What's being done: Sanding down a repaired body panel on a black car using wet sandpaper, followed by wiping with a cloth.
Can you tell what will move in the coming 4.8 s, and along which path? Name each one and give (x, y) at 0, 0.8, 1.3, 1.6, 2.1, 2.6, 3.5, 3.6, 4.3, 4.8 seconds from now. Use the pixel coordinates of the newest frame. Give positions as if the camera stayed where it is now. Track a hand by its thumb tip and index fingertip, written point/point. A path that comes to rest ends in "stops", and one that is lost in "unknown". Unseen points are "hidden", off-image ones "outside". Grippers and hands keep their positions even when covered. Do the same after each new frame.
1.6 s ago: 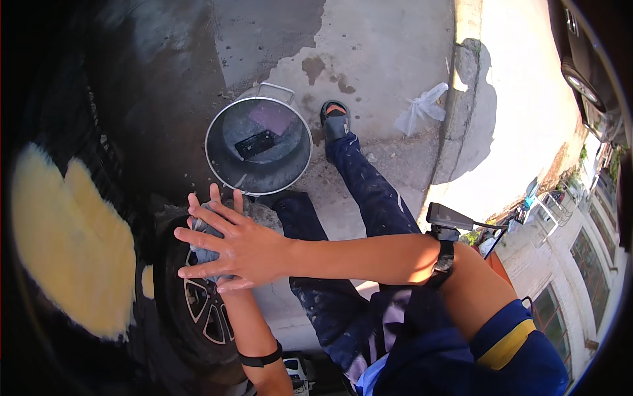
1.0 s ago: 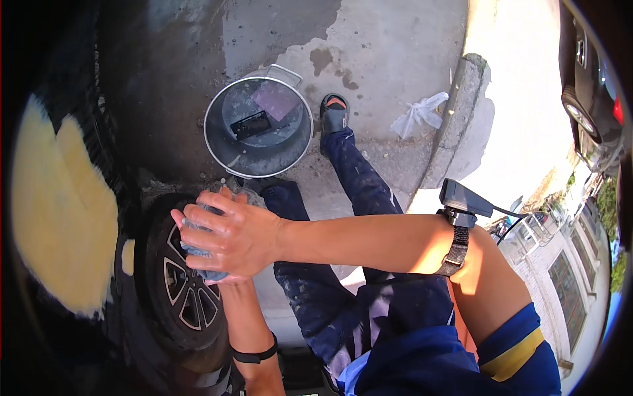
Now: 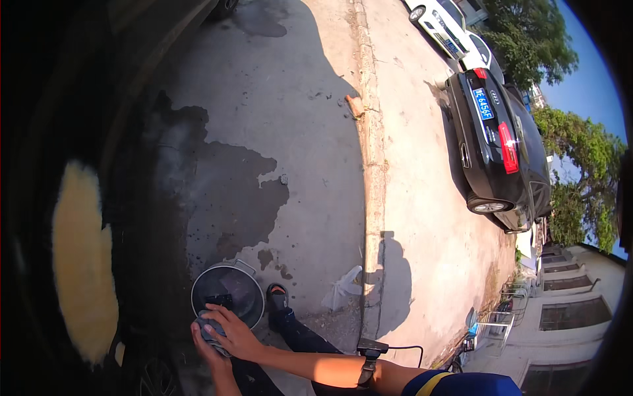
gray-blue cloth: (212, 332) outside outside outside outside outside outside outside outside outside
left hand: (193, 329)/(201, 319) outside outside unknown

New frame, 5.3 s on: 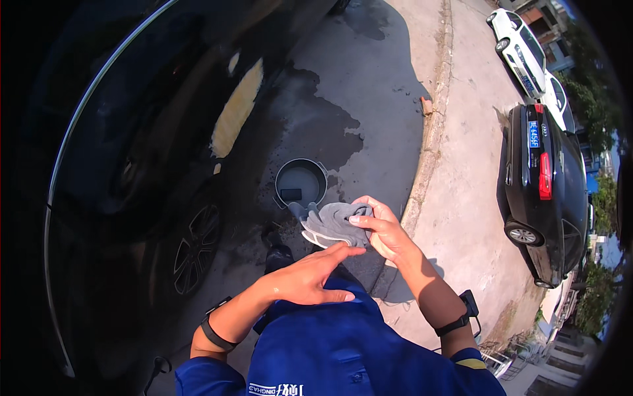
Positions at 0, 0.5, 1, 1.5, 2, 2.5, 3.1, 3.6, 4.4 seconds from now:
gray-blue cloth: (334, 224) (365, 219) (349, 200) (339, 226) (337, 198) (346, 168) (326, 169) (338, 145) (376, 192)
left hand: (354, 298)/(364, 249) (342, 243)/(351, 178) (323, 191)/(358, 193) (335, 235)/(349, 208) (323, 222)/(351, 217) (355, 183)/(353, 175) (348, 142)/(337, 133) (353, 161)/(334, 140) (348, 183)/(383, 183)
right hand: (352, 224)/(352, 207) (387, 201)/(378, 176) (350, 249)/(342, 233) (333, 201)/(340, 191) (405, 146)/(346, 113) (330, 141)/(339, 136) (316, 126)/(323, 118) (330, 117)/(335, 119) (411, 168)/(392, 150)

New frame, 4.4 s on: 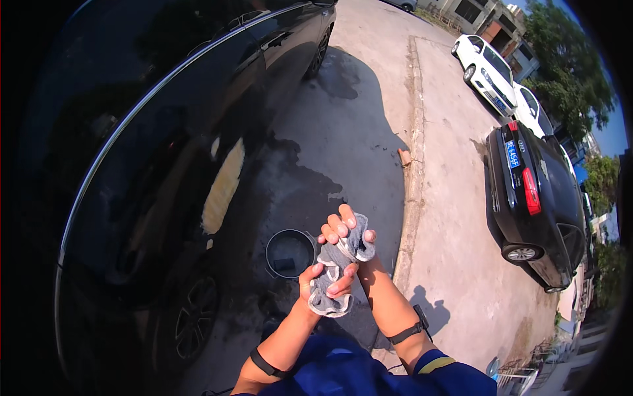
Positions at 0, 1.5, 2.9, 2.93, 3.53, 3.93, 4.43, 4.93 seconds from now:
gray-blue cloth: (339, 263) (310, 235) (314, 242) (314, 244) (306, 247) (301, 226) (339, 258) (356, 254)
left hand: (314, 259)/(346, 254) (298, 224)/(327, 232) (323, 214)/(322, 216) (323, 215)/(321, 216) (324, 222)/(314, 211) (305, 244)/(293, 229) (333, 284)/(313, 254) (352, 267)/(353, 241)
right hand: (367, 238)/(350, 225) (336, 187)/(292, 189) (294, 204)/(294, 191) (293, 203)/(295, 191) (297, 201)/(303, 191) (305, 206)/(316, 205) (330, 231)/(343, 246) (359, 271)/(359, 254)

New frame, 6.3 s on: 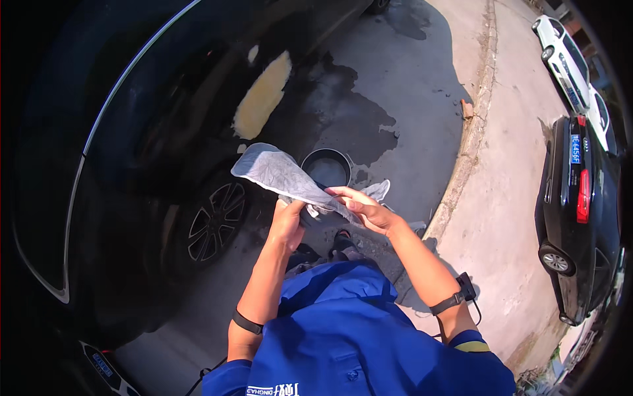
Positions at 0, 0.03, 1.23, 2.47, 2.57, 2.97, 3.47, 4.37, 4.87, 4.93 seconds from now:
gray-blue cloth: (297, 182) (298, 187) (296, 233) (171, 86) (153, 98) (116, 163) (131, 138) (151, 211) (175, 192) (173, 195)
left hand: (306, 191)/(315, 187) (308, 195)/(314, 189) (246, 263)/(248, 268) (117, 264)/(107, 254) (108, 258)/(100, 252) (67, 273)/(60, 267) (89, 135)/(85, 119) (132, 106)/(134, 81) stops
right hand: (345, 181)/(333, 173) (336, 198)/(329, 191) (355, 202)/(360, 207) (152, 111)/(149, 85) (138, 105)/(135, 80) (114, 160)/(112, 129) (122, 156)/(117, 131) (154, 201)/(142, 199) (174, 194)/(163, 189) (172, 191)/(162, 187)

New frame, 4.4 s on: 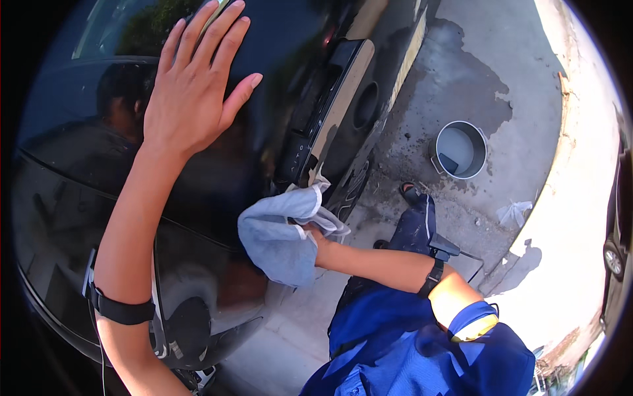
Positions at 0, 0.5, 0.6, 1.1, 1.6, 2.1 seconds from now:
gray-blue cloth: (287, 230) (317, 193) (315, 198) (383, 6) outside outside
left hand: (247, 69)/(246, 16) (248, 58)/(237, 4) (246, 65)/(235, 11) (242, 92)/(221, 25) (290, 31)/outside (283, 10)/outside
right hand: (291, 216)/(266, 212) (315, 196)/(295, 190) (313, 193)/(293, 187) (369, 21)/(349, 7) unknown

